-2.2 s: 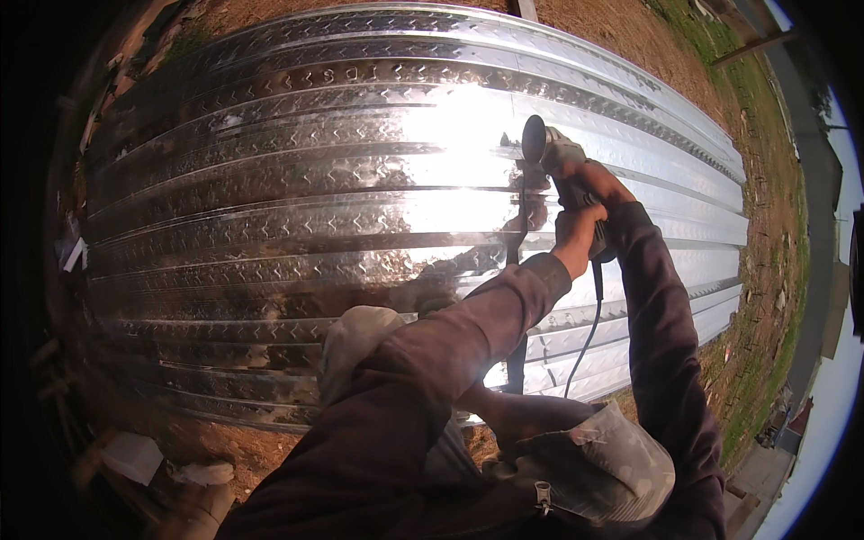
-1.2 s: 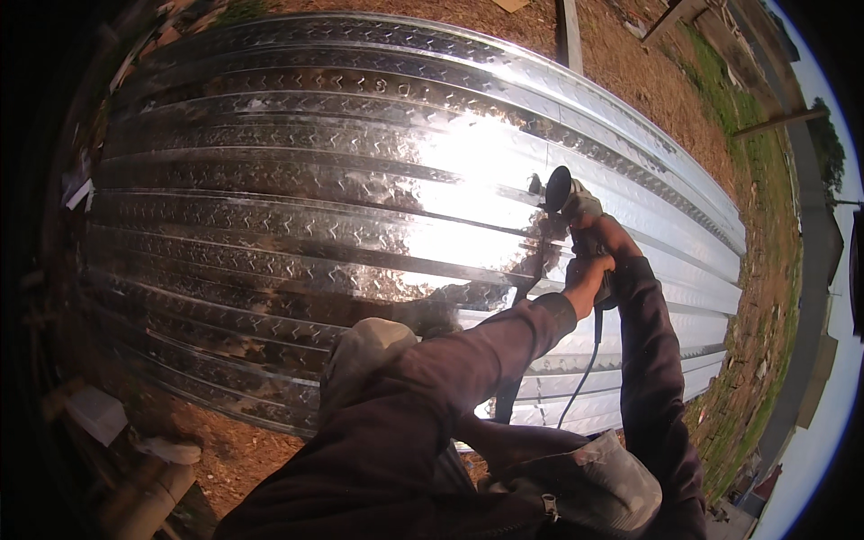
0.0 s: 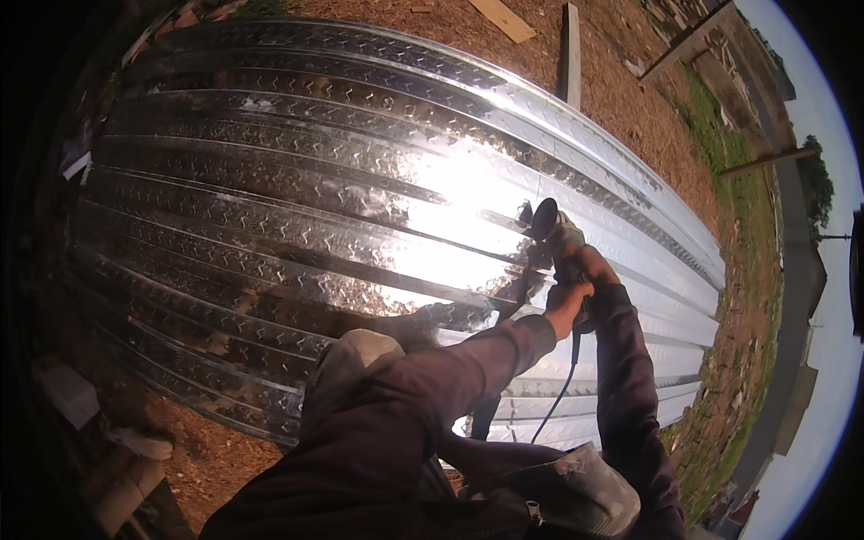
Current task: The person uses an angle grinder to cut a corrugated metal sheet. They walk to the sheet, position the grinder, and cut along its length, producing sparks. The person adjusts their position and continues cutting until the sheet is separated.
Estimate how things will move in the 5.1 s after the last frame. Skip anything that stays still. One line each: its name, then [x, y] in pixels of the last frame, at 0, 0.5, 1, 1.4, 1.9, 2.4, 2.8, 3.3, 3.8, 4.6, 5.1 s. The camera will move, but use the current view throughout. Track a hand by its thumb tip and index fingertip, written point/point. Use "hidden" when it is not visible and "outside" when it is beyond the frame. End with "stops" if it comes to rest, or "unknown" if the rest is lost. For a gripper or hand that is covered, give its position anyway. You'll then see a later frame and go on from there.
grey corded angle grinder: [566, 261] [565, 255] [565, 254] [574, 254] [569, 252] [568, 251] [569, 250] [569, 249] [568, 249] [572, 254] [584, 238]
left hand: [591, 288]/[588, 291] [591, 280]/[588, 284] [591, 282]/[587, 284] [594, 282]/[590, 284] [592, 280]/[589, 282] [592, 280]/[589, 281] [591, 280]/[587, 279] [592, 277]/[590, 277] [591, 279]/[588, 280] [600, 282]/[588, 274] [594, 272]/[588, 267]

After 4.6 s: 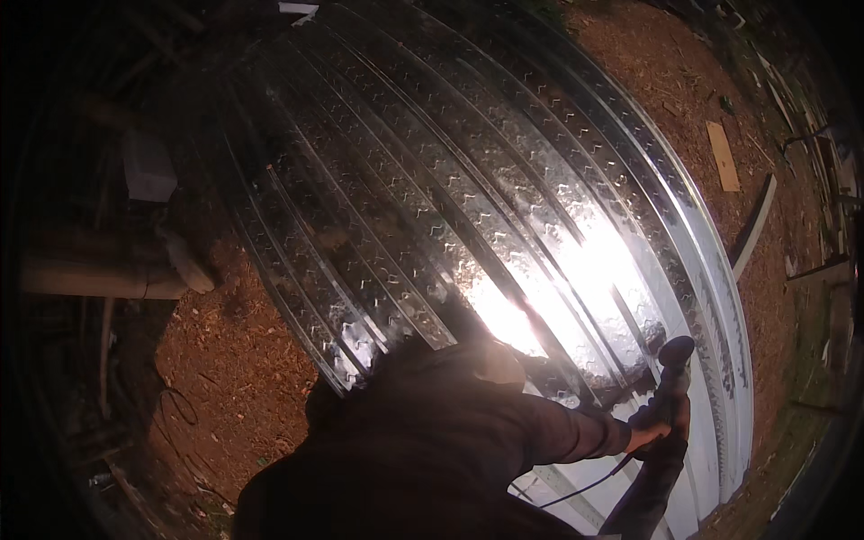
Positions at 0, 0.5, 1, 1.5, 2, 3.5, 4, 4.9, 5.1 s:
grey corded angle grinder: [661, 397] [682, 391] [670, 372] [671, 376] [662, 375] [667, 380] [657, 427] hidden hidden
left hand: [668, 433]/[662, 420] [671, 422]/[668, 415] [674, 389]/[672, 394] [672, 397]/[669, 403] [659, 396]/[658, 400] [667, 411]/[662, 413] [637, 469]/[629, 452] unknown
right hand: [680, 384]/[670, 384] [686, 371]/[683, 365] [680, 347]/[676, 348] [678, 357]/[678, 357] [673, 360]/[673, 354] [671, 368]/[672, 357] [671, 423]/[668, 416] unknown

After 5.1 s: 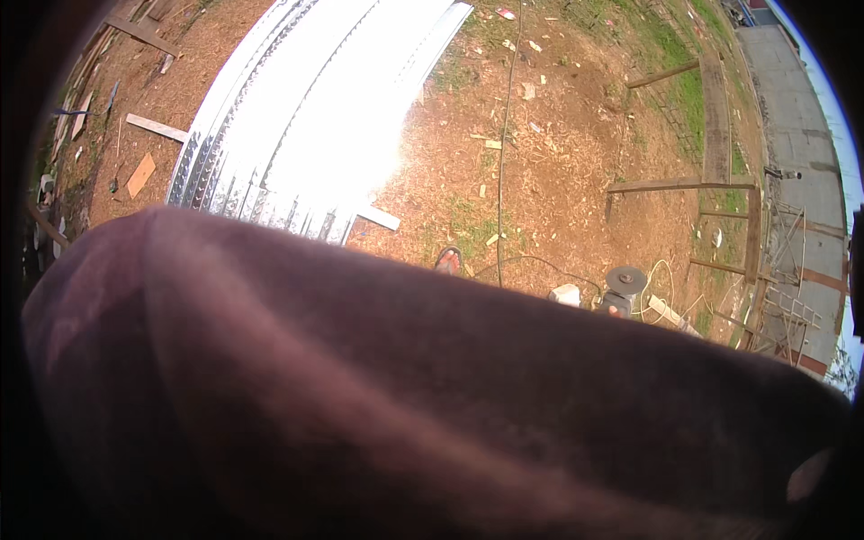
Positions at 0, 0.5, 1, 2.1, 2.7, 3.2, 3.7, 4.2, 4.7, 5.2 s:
grey corded angle grinder: [618, 297] [597, 306] [594, 299] [538, 250] [562, 256] [560, 240] [558, 242] [566, 245] [568, 224] [539, 212]
corrugated metal sheet: [290, 162] [290, 162] [290, 162] [290, 162] [268, 219] [268, 187] [274, 178] [305, 173] [342, 190] [320, 201]
left hand: [628, 314]/[672, 286] [671, 271]/[687, 267] [627, 184]/[639, 177] [344, 320]/[341, 318] [368, 201]/[356, 194] [359, 191]/[358, 189] [371, 194]/[367, 194] [412, 201]/[409, 199] [446, 205]/[441, 199] [486, 249]/[483, 247]
right hand: [617, 303]/[602, 308] [611, 293]/[600, 294] [605, 279]/[590, 282] [532, 223]/[525, 238] [562, 237]/[555, 252] [553, 227]/[547, 244] [554, 224]/[544, 238] [570, 230]/[557, 241] [568, 205]/[557, 219] [533, 191]/[527, 204]

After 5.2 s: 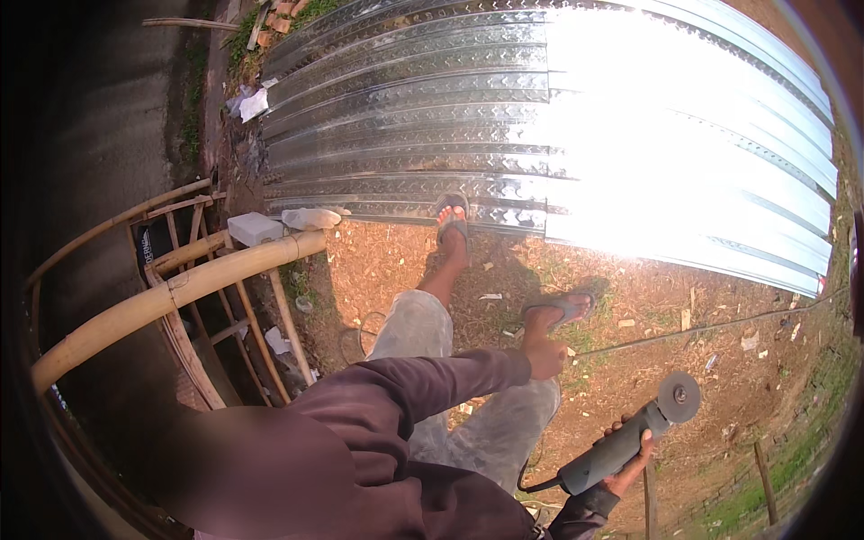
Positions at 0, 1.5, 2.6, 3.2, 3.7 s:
grey corded angle grinder: [621, 443] [595, 22] [580, 45] [586, 56] [585, 61]
left hand: [559, 364]/[561, 357] [419, 104]/[424, 107] [596, 53]/[601, 61] [599, 65]/[605, 72] [596, 67]/[603, 76]
right hand: [651, 431]/[630, 419] outside/[597, 14] [567, 35]/[581, 35] [573, 49]/[586, 47] [572, 53]/[587, 51]

